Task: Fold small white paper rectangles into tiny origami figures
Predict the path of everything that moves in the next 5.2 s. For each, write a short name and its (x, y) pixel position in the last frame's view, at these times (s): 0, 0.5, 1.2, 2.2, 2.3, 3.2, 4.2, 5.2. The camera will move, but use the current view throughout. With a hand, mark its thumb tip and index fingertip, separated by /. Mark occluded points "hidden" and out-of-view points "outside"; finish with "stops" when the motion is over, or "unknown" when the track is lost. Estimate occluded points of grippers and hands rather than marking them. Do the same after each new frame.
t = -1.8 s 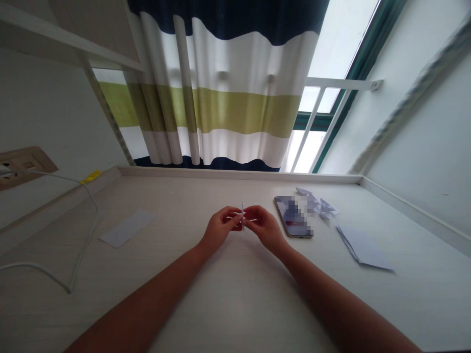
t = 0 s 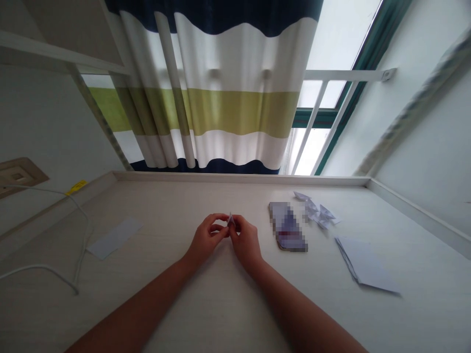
small folded white origami paper: (230, 221) (232, 219) (227, 224) (228, 225) (227, 227) (229, 228) (224, 230) (228, 223)
left hand: (229, 228)/(228, 219) (229, 227)/(230, 218) (222, 224)/(227, 218) (220, 227)/(227, 219) (222, 225)/(224, 218) (223, 222)/(226, 221) stops

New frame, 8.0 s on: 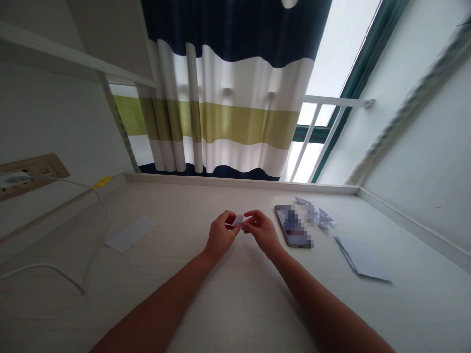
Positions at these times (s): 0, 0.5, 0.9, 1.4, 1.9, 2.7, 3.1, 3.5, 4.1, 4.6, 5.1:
right hand: (241, 223)/(245, 217) (240, 225)/(242, 221) (240, 225)/(242, 220) (247, 216)/(249, 213) (244, 221)/(245, 218) (244, 224)/(241, 225) (244, 223)/(241, 226) (242, 224)/(239, 226) (244, 222)/(240, 219) stops

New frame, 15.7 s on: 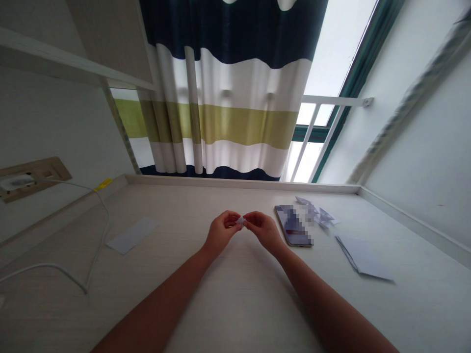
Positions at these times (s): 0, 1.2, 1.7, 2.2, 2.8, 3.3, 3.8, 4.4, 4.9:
left hand: (246, 226)/(240, 218) (246, 228)/(242, 231) (245, 226)/(244, 226) (242, 221)/(242, 223) (231, 211)/(229, 212) (230, 212)/(228, 213) (240, 217)/(240, 214) (243, 219)/(244, 218) (244, 220)/(244, 218)
right hand: (242, 223)/(243, 219) (243, 222)/(243, 225) (245, 220)/(243, 220) (242, 223)/(242, 224) (246, 218)/(248, 219) (247, 215)/(252, 218) (248, 215)/(252, 217) (243, 220)/(243, 221) (243, 221)/(244, 222)

